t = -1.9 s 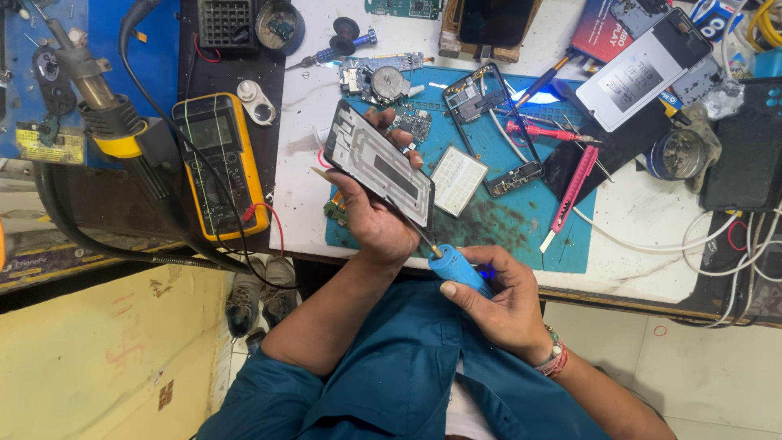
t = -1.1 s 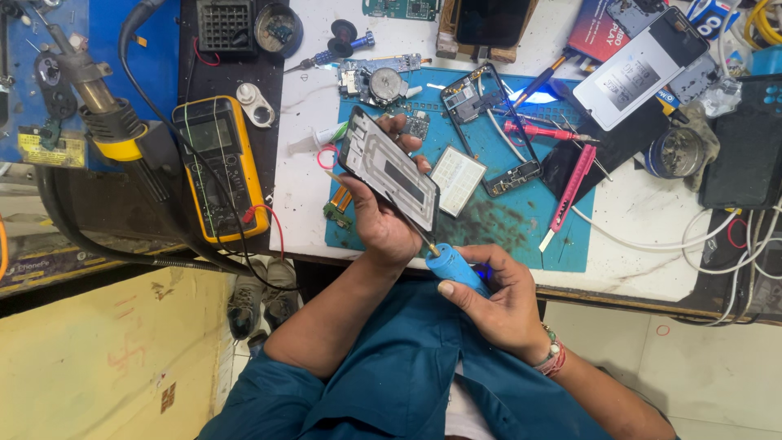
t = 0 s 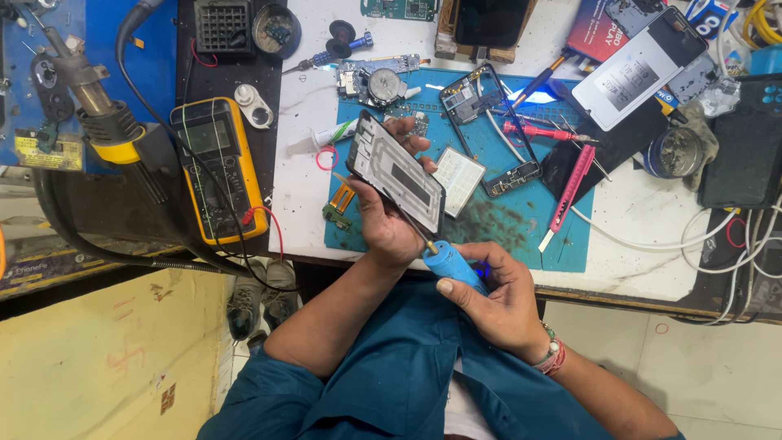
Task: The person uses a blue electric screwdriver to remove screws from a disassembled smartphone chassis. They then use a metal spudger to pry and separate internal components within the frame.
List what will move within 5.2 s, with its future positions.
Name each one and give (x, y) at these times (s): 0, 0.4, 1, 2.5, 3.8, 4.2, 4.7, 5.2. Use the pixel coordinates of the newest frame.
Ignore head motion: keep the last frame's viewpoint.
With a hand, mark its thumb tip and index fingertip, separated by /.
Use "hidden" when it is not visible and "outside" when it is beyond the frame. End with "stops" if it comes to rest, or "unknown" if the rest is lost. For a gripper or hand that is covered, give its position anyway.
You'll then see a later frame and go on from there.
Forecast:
silver and black phone chassis: (396, 174) (398, 175) (400, 176) (397, 180) (356, 208) stops
blue electric screwdriver: (455, 268) (453, 267) (451, 268) (456, 271) (466, 289) (465, 294) (462, 298) (461, 300)
left hand: (346, 181)/(389, 122) (349, 181)/(393, 123) (352, 186)/(397, 126) (384, 207)/(382, 138) (322, 223)/(339, 192) (325, 226)/(340, 188) (334, 226)/(341, 186) (337, 224)/(339, 186)
right hand: (444, 287)/(450, 254) (443, 286)/(449, 252) (443, 286)/(446, 254) (449, 294)/(452, 258) (456, 309)/(469, 276) (454, 315)/(468, 283) (454, 321)/(467, 286) (452, 322)/(465, 289)

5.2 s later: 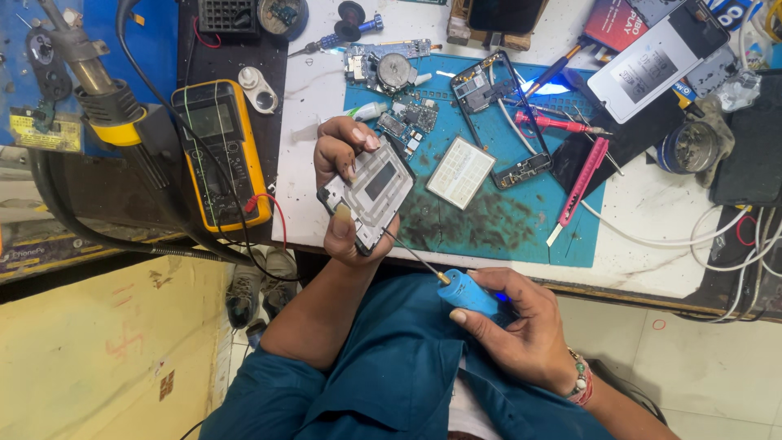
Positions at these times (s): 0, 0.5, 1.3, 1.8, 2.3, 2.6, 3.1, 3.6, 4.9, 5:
silver and black phone chassis: (368, 194) (367, 192) (368, 190) (367, 190) (367, 190) (370, 196) (410, 217) (417, 220) (384, 202) (379, 197)
blue electric screwdriver: (468, 293) (466, 294) (464, 303) (465, 302) (466, 302) (469, 299) (471, 299) (469, 298) (459, 301) (457, 304)
left hand: (349, 214)/(349, 176) (348, 215)/(348, 177) (348, 209)/(352, 173) (349, 209)/(350, 174) (352, 215)/(351, 175) (346, 221)/(356, 181) (361, 207)/(395, 189) (370, 205)/(403, 192) (315, 230)/(372, 185) (316, 231)/(366, 181)
right hand: (459, 315)/(472, 282) (458, 319)/(471, 283) (457, 328)/(468, 291) (460, 329)/(470, 290) (460, 329)/(470, 291) (459, 325)/(474, 287) (460, 324)/(478, 281) (458, 321)/(477, 280) (451, 328)/(465, 287) (451, 332)/(462, 290)

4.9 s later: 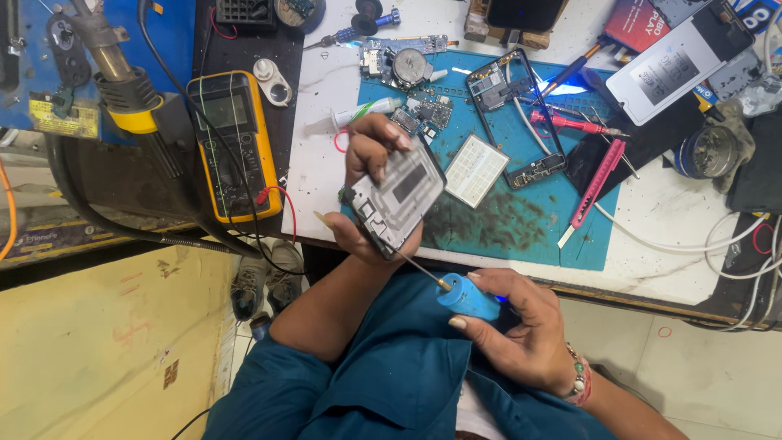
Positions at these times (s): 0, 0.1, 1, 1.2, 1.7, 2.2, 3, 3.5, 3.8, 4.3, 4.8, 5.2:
silver and black phone chassis: (396, 196) (390, 190) (396, 199) (402, 196) (415, 243) (402, 241) (473, 215) stops
blue electric screwdriver: (468, 297) (465, 301) (462, 303) (500, 269) (671, 228) stops
white phone battery: (474, 171) (474, 171) (474, 171) (474, 171) (474, 171) (504, 108) (544, 74) stops
pink utility knife: (595, 188) (595, 188) (595, 188) (595, 188) (595, 188) (618, 183) (656, 175) hidden hidden hidden (483, 213) (481, 215)
hollow black phone frame: (514, 119) (514, 119) (514, 119) (514, 119) (514, 119) (514, 119) (514, 119) (514, 119) (546, 122) (560, 113) stops
left hand: (327, 220)/(384, 178) (328, 221)/(378, 174) (354, 251)/(385, 186) (366, 242)/(394, 185) (362, 222)/(391, 210) (353, 235)/(394, 185) (432, 210)/(425, 165) (441, 243)/(418, 177) (444, 242)/(417, 185) (441, 241)/(417, 189) (440, 240)/(419, 190) (435, 242)/(420, 193)
right hand: (458, 324)/(474, 283) (458, 328)/(471, 287) (455, 333)/(457, 289) (499, 296)/(513, 260) (581, 186)/(616, 162) (483, 143)/(536, 94) (603, 217)/(577, 196) (480, 214)/(475, 201) (509, 179)/(507, 166) (439, 187)/(435, 179) (437, 189)/(434, 180) (434, 202)/(430, 196)

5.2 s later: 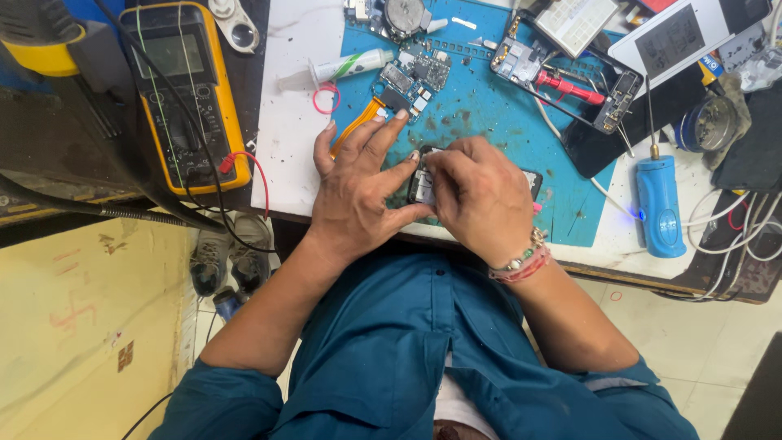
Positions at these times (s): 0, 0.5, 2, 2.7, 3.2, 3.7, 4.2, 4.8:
silver and black phone chassis: (474, 186) (478, 190) (471, 190) (469, 193) (496, 181) (487, 182) (482, 184) (481, 184)
pink utility knife: (503, 193) (501, 209) (510, 179) (538, 203) (574, 238) (562, 201) (549, 163) (554, 157)
left hand: (429, 217)/(415, 161) (425, 217)/(417, 165) (435, 218)/(415, 163) (434, 222)/(414, 166) (460, 220)/(438, 191) (474, 252)/(467, 176) (468, 256)/(463, 179) (467, 255)/(462, 181)
right hand: (433, 173)/(430, 165) (436, 196)/(428, 186) (439, 174)/(428, 149) (460, 197)/(465, 167) (489, 190)/(534, 169) (543, 179)/(533, 145) (486, 128)/(486, 121) (482, 133)/(481, 128)

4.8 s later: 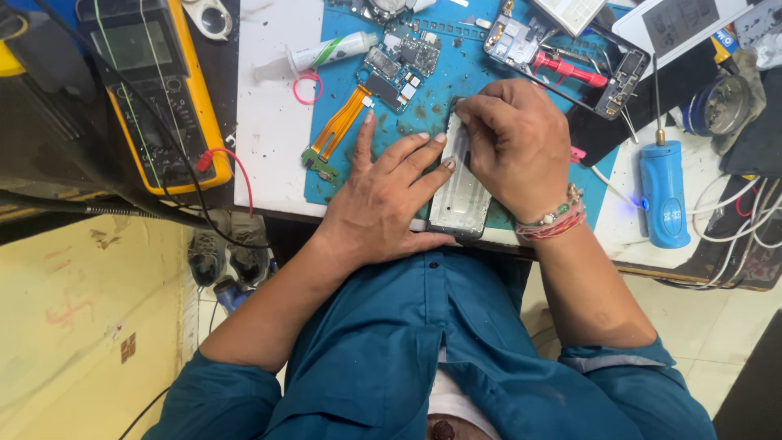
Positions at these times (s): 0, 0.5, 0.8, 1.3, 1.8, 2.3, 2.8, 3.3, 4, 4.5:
pink utility knife: (541, 138) (541, 140) (540, 139) (547, 138) (544, 153) (539, 146) (541, 142) (543, 146) (532, 178) (521, 213)
left hand: (453, 243)/(447, 165) (455, 242)/(447, 166) (453, 242)/(447, 165) (450, 242)/(446, 165) (450, 246)/(434, 141) (451, 246)/(431, 130) (450, 249)/(436, 136) (448, 247)/(433, 133) (445, 250)/(420, 122) (454, 243)/(446, 149)
right hand: (465, 114)/(464, 108) (467, 107)/(471, 104) (464, 107)/(466, 102) (462, 123)/(458, 118) (463, 143)/(456, 136) (469, 116)/(470, 111) (462, 110)/(464, 105) (461, 127)/(461, 123) (457, 173)/(451, 167) (453, 220)/(440, 211)

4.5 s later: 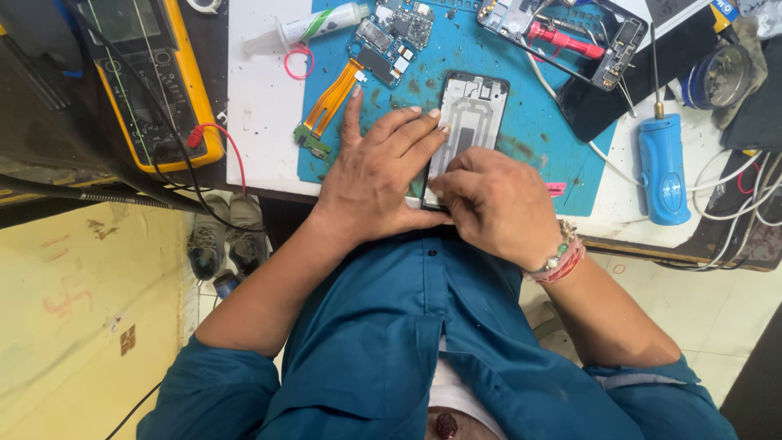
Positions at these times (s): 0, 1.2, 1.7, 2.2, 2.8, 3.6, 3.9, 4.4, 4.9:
silver and black phone chassis: (466, 144) (471, 139) (454, 158) (435, 158) stops
pink utility knife: (518, 188) (580, 147) stops
metal tweezers: (624, 89) (636, 74) (686, 137) (581, 199) (564, 201) (554, 201) (545, 193) (539, 186) (516, 163)
left hand: (451, 224)/(441, 126) (458, 200)/(457, 108) (418, 200)/(461, 168) (483, 228)/(485, 180) stops
right hand: (449, 199)/(436, 190) (623, 105)/(637, 92) (713, 153)/(718, 153) (543, 183)/(555, 170) (536, 190)/(541, 176) (528, 182)/(530, 171) (520, 181)/(523, 168) (512, 169)/(515, 156) (492, 159)/(497, 145)

